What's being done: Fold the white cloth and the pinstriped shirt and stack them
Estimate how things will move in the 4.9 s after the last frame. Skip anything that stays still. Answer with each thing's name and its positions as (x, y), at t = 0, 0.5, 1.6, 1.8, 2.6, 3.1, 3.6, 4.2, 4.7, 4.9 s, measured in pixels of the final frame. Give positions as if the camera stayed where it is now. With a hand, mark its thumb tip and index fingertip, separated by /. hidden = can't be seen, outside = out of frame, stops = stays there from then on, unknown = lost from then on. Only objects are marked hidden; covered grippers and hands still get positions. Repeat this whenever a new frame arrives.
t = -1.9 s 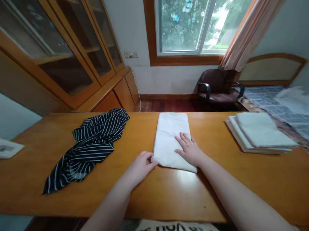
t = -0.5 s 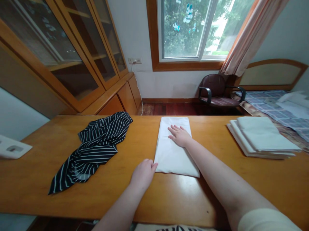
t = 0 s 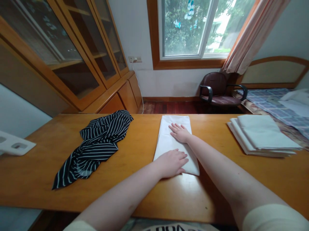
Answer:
folded white cloth: (176, 142) (176, 142) (176, 142) (176, 142) (175, 142) (169, 139) (169, 132) (170, 133) stops
left hand: (187, 174)/(190, 164) (181, 172)/(182, 154) (162, 143)/(162, 135) (151, 141)/(156, 132) (163, 146)/(168, 142) unknown
right hand: (171, 133)/(169, 126) (171, 133)/(169, 126) (183, 132)/(181, 130) (192, 134)/(189, 132) (185, 138)/(182, 139) (183, 147)/(178, 139) (184, 138)/(182, 138) (184, 136)/(184, 139) (187, 133)/(186, 138) (186, 134)/(188, 130)

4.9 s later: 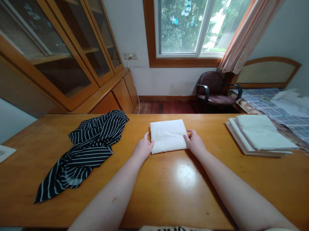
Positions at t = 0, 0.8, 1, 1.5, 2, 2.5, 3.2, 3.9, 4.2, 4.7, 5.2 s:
folded white cloth: (169, 136) (163, 147) (164, 149) (166, 151) (167, 152) (167, 152) (167, 152) (165, 152) (165, 149) (168, 143) (170, 148)
left hand: (153, 141)/(149, 133) (167, 150)/(166, 134) (170, 152)/(168, 136) (163, 142)/(162, 133) (164, 143)/(160, 131) (164, 142)/(161, 132) (164, 143)/(158, 131) (156, 144)/(152, 133) (139, 137)/(136, 132) (166, 149)/(168, 138) (170, 162)/(171, 141)
right hand: (185, 135)/(186, 131) (175, 147)/(179, 151) (171, 148)/(171, 136) (166, 157)/(171, 135) (168, 156)/(174, 135) (158, 161)/(164, 136) (166, 174)/(170, 142) (166, 167)/(171, 141) (165, 159)/(173, 141) (170, 150)/(175, 138) (172, 149)/(172, 135)

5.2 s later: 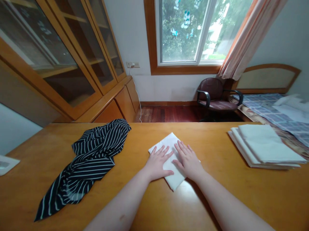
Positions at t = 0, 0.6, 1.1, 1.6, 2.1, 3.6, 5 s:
left hand: (173, 174)/(174, 151) (166, 157)/(163, 143) (171, 161)/(168, 148) (176, 183)/(171, 150) (162, 153)/(151, 141) (157, 149)/(166, 148) (167, 151)/(164, 143)
right hand: (175, 160)/(175, 146) (175, 162)/(187, 147) (178, 158)/(177, 145) (176, 157)/(185, 144) (184, 152)/(186, 145) (181, 162)/(174, 153) unknown

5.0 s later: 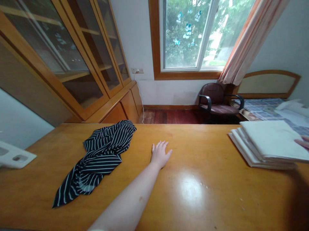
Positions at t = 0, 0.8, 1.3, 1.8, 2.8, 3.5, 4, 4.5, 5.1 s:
black pinstriped shirt: (100, 157) (100, 157) (100, 157) (100, 157) (100, 158) (128, 156) (130, 155) (142, 154) (154, 155)
left hand: (171, 150)/(168, 143) (170, 152)/(168, 144) (171, 152)/(168, 144) (171, 152)/(168, 144) (134, 144)/(127, 140) (165, 154)/(164, 143) (122, 143)/(111, 141) (148, 143)/(154, 139) (159, 147)/(154, 137)

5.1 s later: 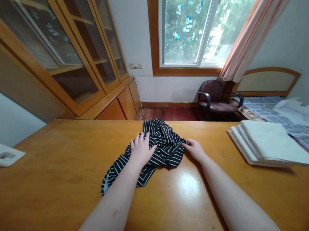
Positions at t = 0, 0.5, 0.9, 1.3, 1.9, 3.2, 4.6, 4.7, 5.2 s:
black pinstriped shirt: (150, 153) (157, 155) (158, 158) (158, 159) (163, 160) (166, 169) (168, 172) (168, 170) (163, 164)
left hand: (155, 144)/(151, 134) (164, 155)/(159, 161) (166, 160)/(163, 163) (161, 155)/(158, 138) (164, 157)/(171, 147) (167, 157)/(168, 142) (162, 145)/(166, 144) (158, 140)/(160, 141) (139, 141)/(138, 135)
right hand: (182, 144)/(182, 145) (199, 138)/(197, 138) (186, 142)/(188, 137) (178, 153)/(178, 136) (190, 141)/(191, 139) (181, 148)/(178, 137) (185, 145)/(181, 142) (186, 142)/(183, 141) (190, 138)/(194, 133)

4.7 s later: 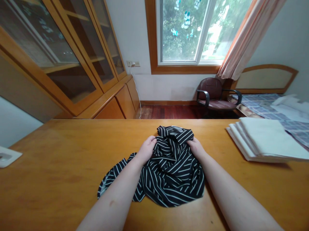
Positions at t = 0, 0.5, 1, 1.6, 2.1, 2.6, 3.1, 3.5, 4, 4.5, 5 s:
black pinstriped shirt: (167, 168) (162, 162) (162, 158) (160, 152) (157, 145) (157, 144) (157, 143) stops
left hand: (156, 139)/(159, 140) (138, 140)/(137, 134) (148, 147)/(144, 138) (148, 145)/(148, 138) (144, 142)/(140, 136) (141, 141)/(136, 135) (144, 144)/(142, 140) (140, 140)/(139, 135) (155, 160)/(157, 145) (145, 144)/(143, 137) (149, 151)/(144, 138)
right hand: (185, 140)/(182, 139) (188, 136)/(192, 130) (181, 143)/(186, 140) (178, 147)/(184, 148) (188, 138)/(185, 138) (204, 133)/(209, 128) (184, 142)/(187, 135) (185, 140)/(186, 140) (184, 139)/(185, 139) (187, 139)/(190, 136) (180, 151)/(177, 148)

